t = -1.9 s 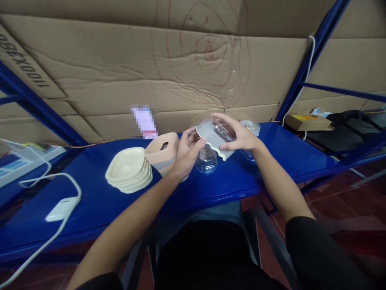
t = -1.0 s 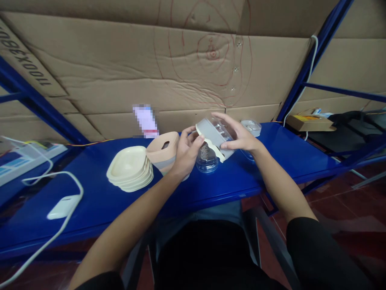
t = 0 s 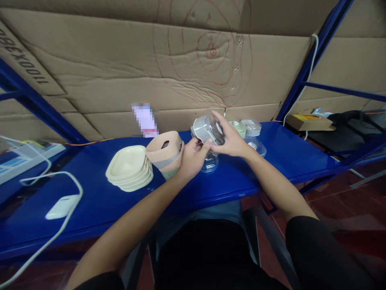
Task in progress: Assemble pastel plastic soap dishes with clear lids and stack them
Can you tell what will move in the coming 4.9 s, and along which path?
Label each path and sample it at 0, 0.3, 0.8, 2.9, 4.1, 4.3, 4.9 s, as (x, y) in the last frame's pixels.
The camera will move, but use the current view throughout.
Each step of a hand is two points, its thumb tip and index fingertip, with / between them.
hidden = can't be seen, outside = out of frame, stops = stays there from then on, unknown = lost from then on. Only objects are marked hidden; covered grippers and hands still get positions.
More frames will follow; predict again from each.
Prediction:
gray soap dish with clear lid: (207, 131) (204, 134) (206, 128) (211, 122) stops
peach soap dish insert: (163, 148) (163, 148) (163, 148) (163, 148) (162, 135) (161, 134) (214, 152)
clear plastic lid: (255, 146) (255, 146) (255, 146) hidden (241, 130) (236, 119) (221, 144)
left hand: (213, 139)/(209, 135) (216, 141)/(211, 135) (207, 135)/(205, 132) (217, 165)/(214, 150) unknown

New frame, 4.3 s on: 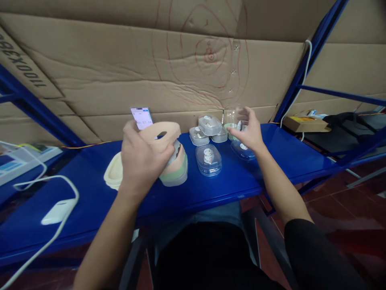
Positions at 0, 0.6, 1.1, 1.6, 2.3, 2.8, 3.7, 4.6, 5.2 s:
peach soap dish insert: (160, 136) (213, 154) (212, 154) (211, 154) (209, 153) (205, 149) (206, 149) (201, 148) (206, 140)
clear plastic lid: (234, 121) (219, 146) (218, 146) (216, 147) (215, 147) (210, 142) (209, 142) (206, 144) (214, 138)
left hand: (173, 146)/(142, 123) (216, 168)/(205, 132) (214, 167)/(203, 131) (214, 167)/(202, 129) (217, 166)/(200, 128) (207, 150)/(195, 127) (210, 157)/(193, 127) (210, 159)/(191, 128) (203, 161)/(178, 123)
right hand: (225, 128)/(241, 105) (223, 167)/(206, 135) (222, 166)/(205, 135) (221, 165)/(204, 135) (218, 173)/(201, 134) (215, 172)/(204, 132) (215, 166)/(201, 134) (209, 178)/(203, 129) (212, 166)/(211, 122)

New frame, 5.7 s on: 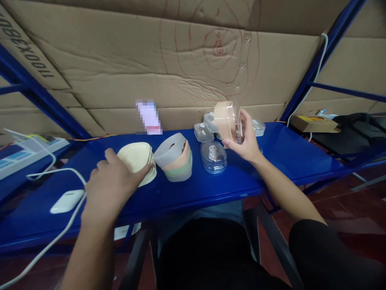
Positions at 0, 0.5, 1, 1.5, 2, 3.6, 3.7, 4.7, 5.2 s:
peach soap dish insert: (226, 122) (226, 128) (227, 134) (223, 132) (219, 135) hidden (233, 121) stops
clear plastic lid: (235, 122) (234, 125) (234, 129) (230, 126) (226, 130) hidden (234, 117) stops
cream soap dish base: (134, 157) (149, 145) (221, 144) (218, 139) (215, 140) hidden hidden hidden hidden
left hand: (154, 163)/(117, 154) (153, 164)/(123, 129) (226, 148)/(212, 125) (223, 137)/(208, 124) (222, 140)/(210, 122) (228, 161)/(230, 159) stops

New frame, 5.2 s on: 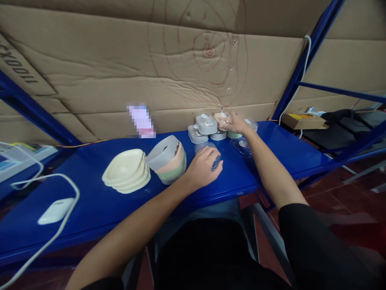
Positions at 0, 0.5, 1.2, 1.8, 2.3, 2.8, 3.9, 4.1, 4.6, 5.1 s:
cream soap dish base: (123, 167) (123, 167) (127, 163) (102, 158) (224, 185) (225, 175) stops
gray soap dish insert: (162, 152) (162, 152) (162, 152) (162, 152) (162, 152) (162, 152) (167, 135) (207, 142) (217, 151) (216, 150)
clear plastic lid: (241, 146) (241, 146) (240, 146) (239, 146) (239, 144) (239, 146) (237, 127) (234, 123) (225, 143) (222, 146)
left hand: (220, 161)/(221, 159) (160, 152)/(146, 138) (145, 166)/(108, 166) (124, 166)/(68, 155) (217, 204)/(219, 171) (219, 190)/(218, 171) (174, 151)/(141, 121) (202, 161)/(189, 122) (218, 162)/(206, 131) (217, 159)/(204, 130)

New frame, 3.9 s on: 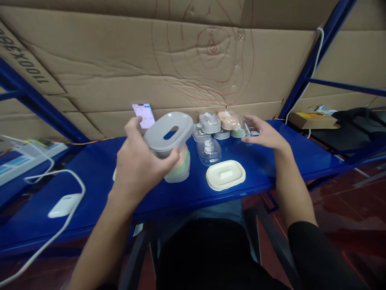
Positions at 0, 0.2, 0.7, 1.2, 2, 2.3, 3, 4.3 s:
gray soap dish insert: (169, 134) (209, 142) (219, 151) (219, 150) (224, 171) (224, 172) (225, 174) hidden
clear plastic lid: (241, 126) (237, 122) (227, 144) (224, 146) (225, 167) (225, 167) (226, 170) hidden
left hand: (176, 150)/(144, 119) (204, 161)/(192, 121) (220, 162)/(209, 130) (220, 160)/(207, 129) (210, 158)/(212, 147) (213, 158)/(213, 150) (226, 185)/(227, 154) (221, 162)/(219, 150)
right hand: (239, 142)/(239, 120) (241, 145)/(234, 111) (233, 164)/(217, 133) (232, 170)/(215, 133) (235, 187)/(213, 156) (236, 188)/(214, 157) (235, 187)/(214, 162) unknown

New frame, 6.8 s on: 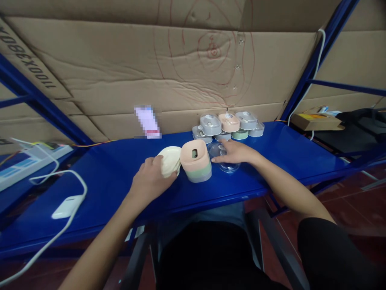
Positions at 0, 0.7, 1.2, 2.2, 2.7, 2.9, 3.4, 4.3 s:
peach soap dish insert: (195, 154) (197, 151) (197, 145) (201, 154) (201, 154) (200, 153) (203, 148) (176, 133)
clear plastic lid: (220, 151) (223, 136) (219, 132) (209, 150) (206, 151) (202, 151) (201, 149) (173, 132)
stack of cream soap dish bases: (169, 161) (154, 163) stops
stack of pastel soap dish inserts: (197, 164) (193, 172) stops
left hand: (174, 171)/(163, 159) (208, 158)/(185, 143) (197, 160)/(184, 130) (197, 163)/(191, 134) (199, 164)/(192, 134) (198, 163)/(191, 134) (200, 153)/(193, 131) (168, 129)/(163, 131)
right hand: (212, 162)/(217, 145) (222, 149)/(221, 132) (220, 155)/(213, 120) (215, 174)/(200, 136) (213, 173)/(198, 136) (211, 175)/(198, 134) (207, 172)/(200, 126) (206, 166)/(202, 132)

